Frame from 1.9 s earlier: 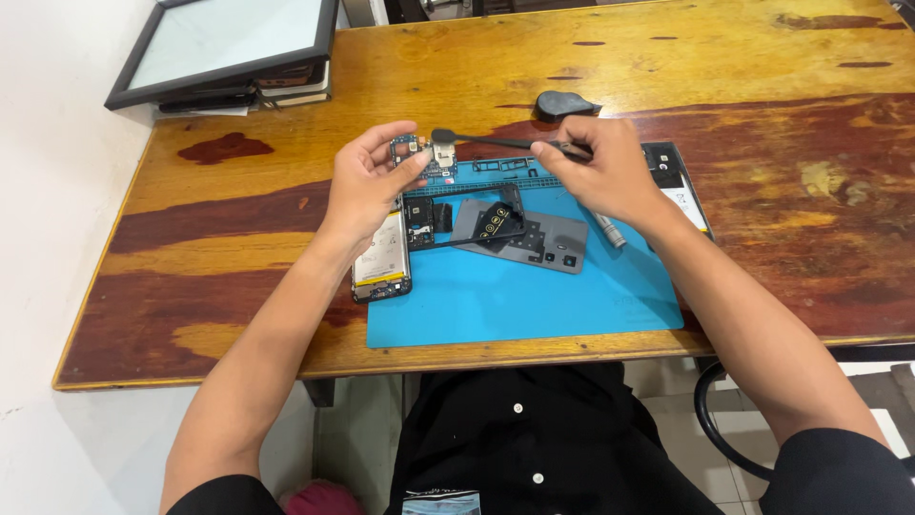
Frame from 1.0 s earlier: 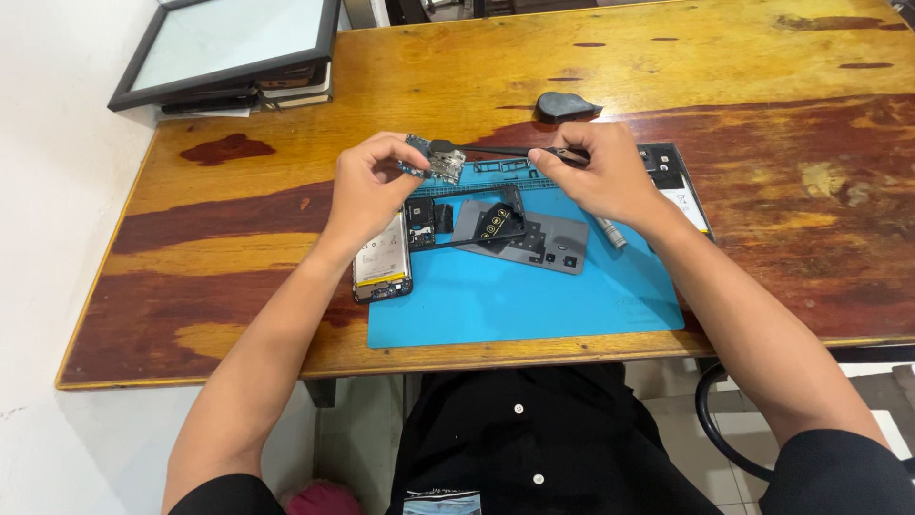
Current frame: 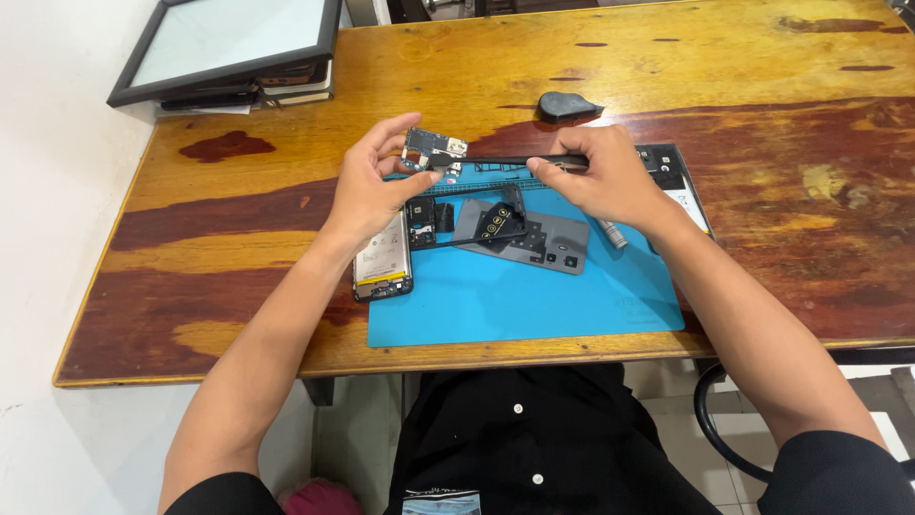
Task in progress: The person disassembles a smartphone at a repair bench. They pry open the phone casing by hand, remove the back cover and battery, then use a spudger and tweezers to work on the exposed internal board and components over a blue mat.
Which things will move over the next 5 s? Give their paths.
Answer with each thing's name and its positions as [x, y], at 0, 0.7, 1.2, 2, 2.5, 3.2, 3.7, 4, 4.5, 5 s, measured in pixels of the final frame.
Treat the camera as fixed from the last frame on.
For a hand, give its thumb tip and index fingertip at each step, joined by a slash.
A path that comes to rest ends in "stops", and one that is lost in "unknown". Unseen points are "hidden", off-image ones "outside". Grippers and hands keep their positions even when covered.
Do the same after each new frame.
small phone circuit board: [433, 153] [434, 158] [425, 154] [423, 149] [430, 155] [438, 161] [440, 165] stops
black cleaning brush: [509, 160] [519, 144] [523, 140] [532, 154] [524, 143] [522, 146] [520, 157] [519, 170] [513, 150] [511, 163]
left hand: [439, 179]/[422, 114] [450, 181]/[420, 135] [439, 183]/[404, 128] [438, 179]/[400, 125] [442, 187]/[408, 132] [445, 191]/[416, 138] [448, 196]/[419, 142] [453, 202]/[421, 149] stops
right hand: [533, 167]/[561, 177] [547, 149]/[576, 167] [556, 148]/[582, 162] [562, 152]/[586, 160] [558, 151]/[582, 162] [553, 152]/[583, 168] [550, 158]/[582, 168] [547, 167]/[575, 176] stops

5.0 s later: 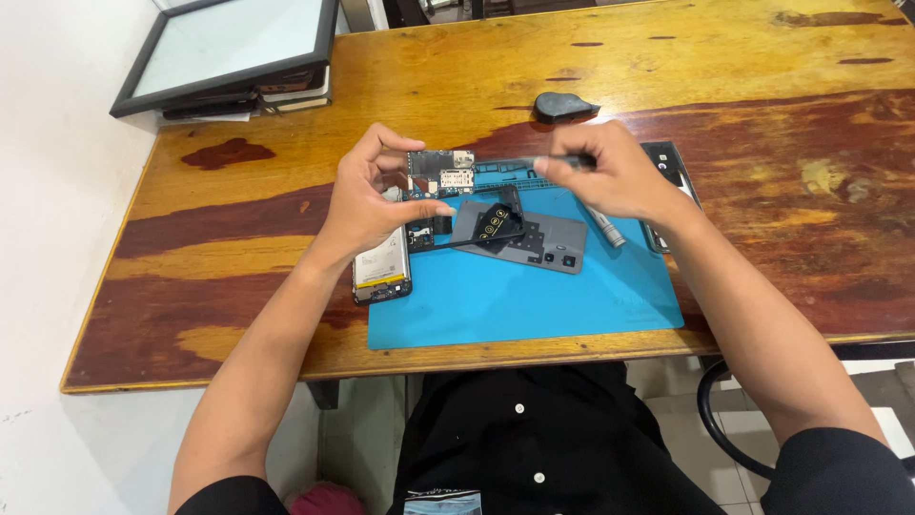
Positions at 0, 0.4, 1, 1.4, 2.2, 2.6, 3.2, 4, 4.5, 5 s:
black cleaning brush: [509, 163] [504, 168] [504, 172] [503, 160] [510, 176] [509, 181] [512, 184] [524, 173] [537, 159] [544, 145]
right hand: [538, 167]/[572, 179] [534, 174]/[565, 184] [532, 175]/[563, 186] [530, 173]/[559, 185] [536, 181]/[563, 190] [537, 182]/[569, 187] [538, 181]/[572, 191] [557, 175]/[587, 181] [565, 164]/[595, 173] [569, 150]/[590, 159]

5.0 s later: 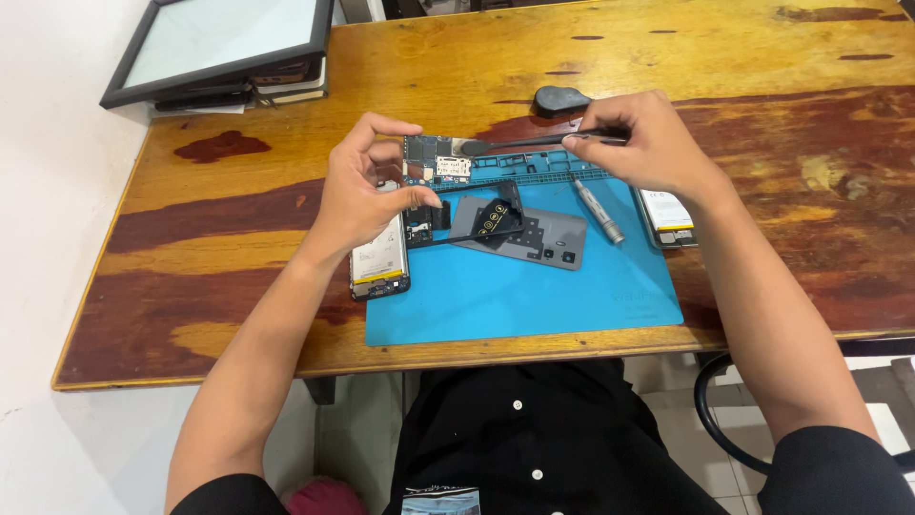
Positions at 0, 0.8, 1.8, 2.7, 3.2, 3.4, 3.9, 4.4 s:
black cleaning brush: [543, 140] [536, 137] [525, 149] [519, 152] [516, 152] [502, 177] [506, 170] [517, 161]
right hand: [568, 146]/[589, 155] [572, 141]/[593, 155] [555, 152]/[572, 161] [546, 159]/[567, 170] [545, 157]/[568, 166] [533, 181]/[557, 188] [534, 173]/[568, 178] [542, 165]/[568, 174]

